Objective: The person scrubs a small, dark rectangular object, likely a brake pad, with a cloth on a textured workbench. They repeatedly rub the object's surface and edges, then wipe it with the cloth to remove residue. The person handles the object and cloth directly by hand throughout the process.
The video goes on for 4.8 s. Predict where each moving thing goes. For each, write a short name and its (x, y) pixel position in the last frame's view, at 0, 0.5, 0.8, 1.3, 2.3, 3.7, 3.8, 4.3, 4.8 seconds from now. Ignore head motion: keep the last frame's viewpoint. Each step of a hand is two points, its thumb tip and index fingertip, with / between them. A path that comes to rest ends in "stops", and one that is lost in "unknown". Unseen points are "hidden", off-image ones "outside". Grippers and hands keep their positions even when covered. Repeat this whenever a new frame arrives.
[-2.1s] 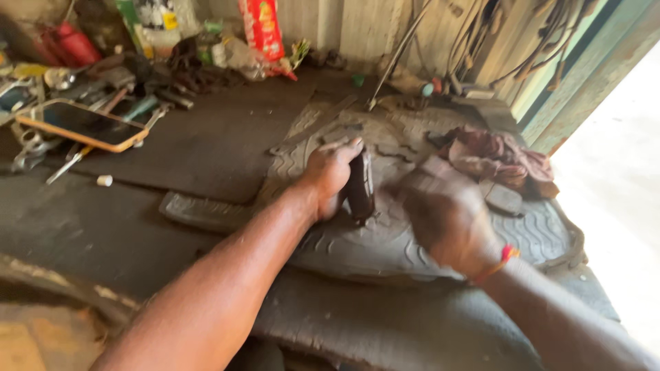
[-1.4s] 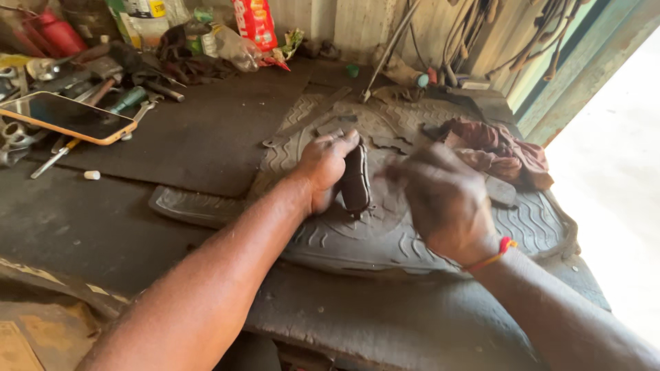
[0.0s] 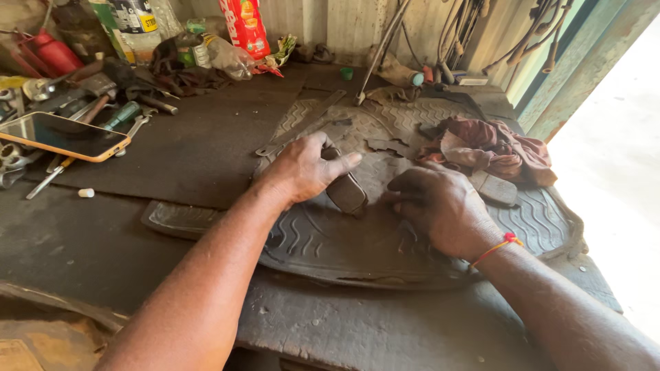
dark brake pad: (343, 185) (358, 179) (365, 187) stops
small brown abrasive cloth: (392, 197) (413, 166) (412, 156) (399, 179) (399, 186) (402, 212) (402, 213) (389, 214) (422, 161)
left hand: (358, 161)/(330, 161) (355, 196)/(358, 171) (372, 201)/(362, 188) (372, 198)/(359, 187) (368, 195)/(361, 185) (363, 201)/(359, 183) stops
right hand: (399, 207)/(390, 194) (426, 174)/(420, 159) (421, 162)/(415, 149) (406, 187)/(402, 179) (407, 191)/(407, 188) (410, 227)/(401, 207) (409, 225)/(399, 210) (389, 226)/(391, 210) (421, 177)/(425, 162)

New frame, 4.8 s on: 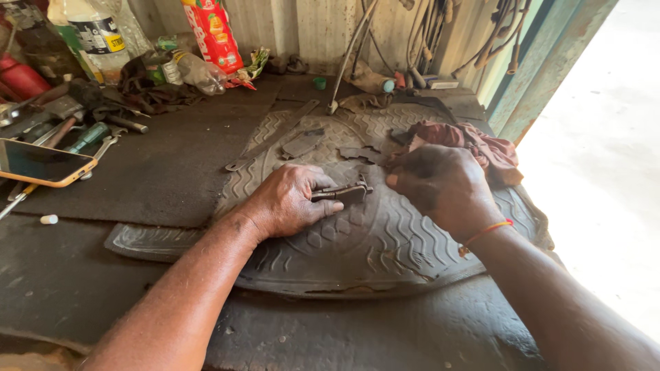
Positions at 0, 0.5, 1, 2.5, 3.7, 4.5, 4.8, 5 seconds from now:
small brown abrasive cloth: (393, 166) (382, 197) (381, 193) (376, 201) (376, 200) (389, 190) stops
left hand: (339, 210)/(333, 193) (348, 208)/(335, 200) (349, 205)/(334, 198) (347, 207)/(330, 200) (344, 204)/(327, 200) (338, 197)/(338, 180) (341, 199)/(346, 176) (334, 182)/(347, 173)
right hand: (392, 182)/(396, 167) (382, 182)/(376, 186) (377, 181)/(375, 179) (375, 186)/(373, 182) (375, 183)/(373, 175) (393, 178)/(390, 164) stops

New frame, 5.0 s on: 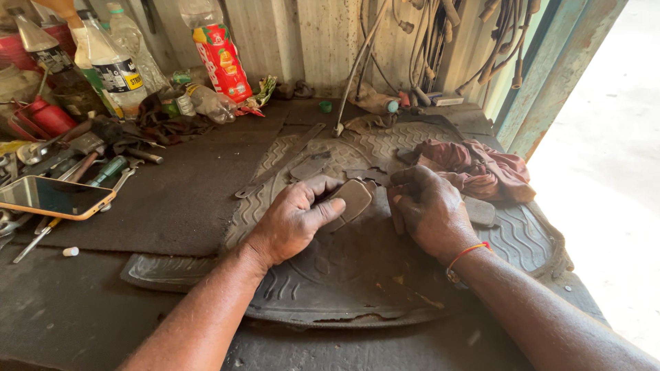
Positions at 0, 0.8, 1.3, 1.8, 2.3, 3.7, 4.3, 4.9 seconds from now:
dark brake pad: (346, 203) (343, 220) (345, 218) (349, 219) (349, 220) (340, 214) (341, 223) (339, 220)
small brown abrasive cloth: (396, 211) (389, 214) (372, 231) (371, 225) (372, 233) (406, 203) (349, 218) (348, 217)
left hand: (342, 205)/(355, 195) (347, 247)/(345, 201) (353, 238)/(343, 214) (355, 237)/(349, 204) (355, 240)/(351, 206) (356, 237)/(337, 218) (353, 234)/(338, 222) (347, 231)/(339, 219)
right hand: (403, 198)/(399, 182) (386, 208)/(389, 202) (370, 213)/(372, 204) (369, 208)/(376, 201) (368, 210)/(374, 204) (409, 190)/(406, 189) (356, 217)/(348, 210) (354, 218)/(348, 211)

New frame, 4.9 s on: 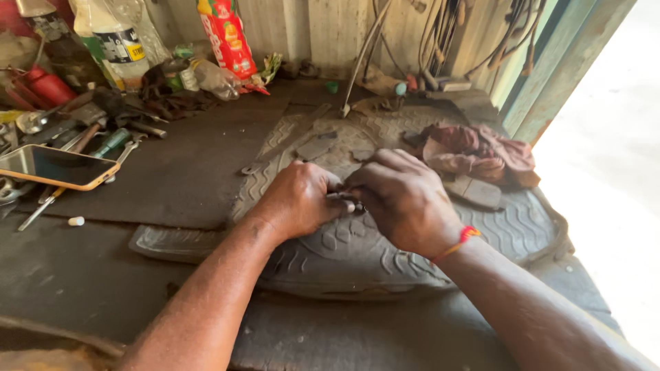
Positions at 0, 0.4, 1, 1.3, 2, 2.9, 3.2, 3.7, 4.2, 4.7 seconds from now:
small brown abrasive cloth: (354, 193) (375, 174) (366, 187) (368, 187) (366, 188) (407, 178) (399, 187) (375, 198) (374, 192) (400, 182)
right hand: (360, 194)/(355, 186) (377, 185)/(373, 178) (365, 180)/(374, 178) (365, 175)/(378, 182) (362, 177)/(374, 180) (406, 158)/(407, 156) (396, 173)/(398, 162) (375, 185)/(379, 180) (374, 182)/(378, 180) (402, 166)/(395, 165)

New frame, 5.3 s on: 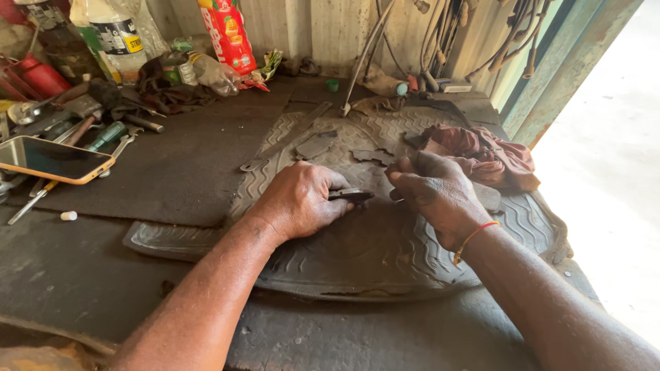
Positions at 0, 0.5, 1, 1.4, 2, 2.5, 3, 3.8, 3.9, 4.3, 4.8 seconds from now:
small brown abrasive cloth: (401, 173) (390, 200) (382, 197) (380, 200) (374, 208) (386, 196) (394, 196) (387, 203) (384, 204) (376, 212) (374, 205)
left hand: (348, 208)/(350, 195) (364, 210)/(353, 192) (359, 200)/(363, 184) (361, 201)/(365, 186) (370, 194)/(360, 186) (364, 202)/(357, 185) (361, 208)/(359, 192) (359, 203)/(359, 192) stops
right hand: (394, 176)/(397, 174) (383, 183)/(385, 187) (386, 184)/(381, 184) (381, 189)/(372, 180) (375, 193)/(359, 184) (390, 179)/(388, 171) (384, 182)/(387, 182) (381, 192)/(379, 190) (375, 193)/(375, 190) (375, 191)/(372, 186) (374, 191)/(370, 186)

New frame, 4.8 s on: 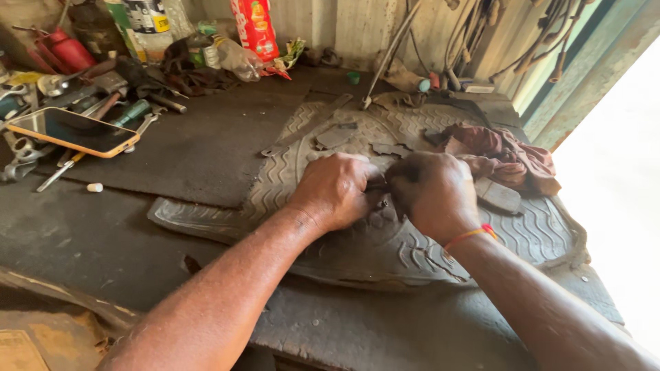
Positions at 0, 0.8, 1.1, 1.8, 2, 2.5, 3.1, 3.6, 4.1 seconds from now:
dark brake pad: (375, 183) (377, 186) (374, 185) (377, 186) (374, 183) (372, 184) (372, 167) (380, 173) (391, 177)
small brown abrasive cloth: (397, 198) (398, 208) (395, 207) (405, 196) (395, 198) (395, 202) (429, 178) (423, 180) (420, 181)
left hand: (386, 195)/(382, 184) (383, 191)/(381, 185) (385, 194)/(380, 184) (382, 195)/(376, 187) (383, 197)/(373, 187) (385, 194)/(375, 184) (384, 169)/(383, 157) (390, 170)/(390, 155) (410, 185)/(402, 174)
right hand: (398, 183)/(394, 179) (398, 186)/(393, 180) (394, 186)/(391, 180) (409, 175)/(402, 172) (395, 184)/(392, 178) (396, 191)/(390, 186) (437, 161)/(433, 155) (426, 164)/(418, 161) (415, 156)/(409, 152)

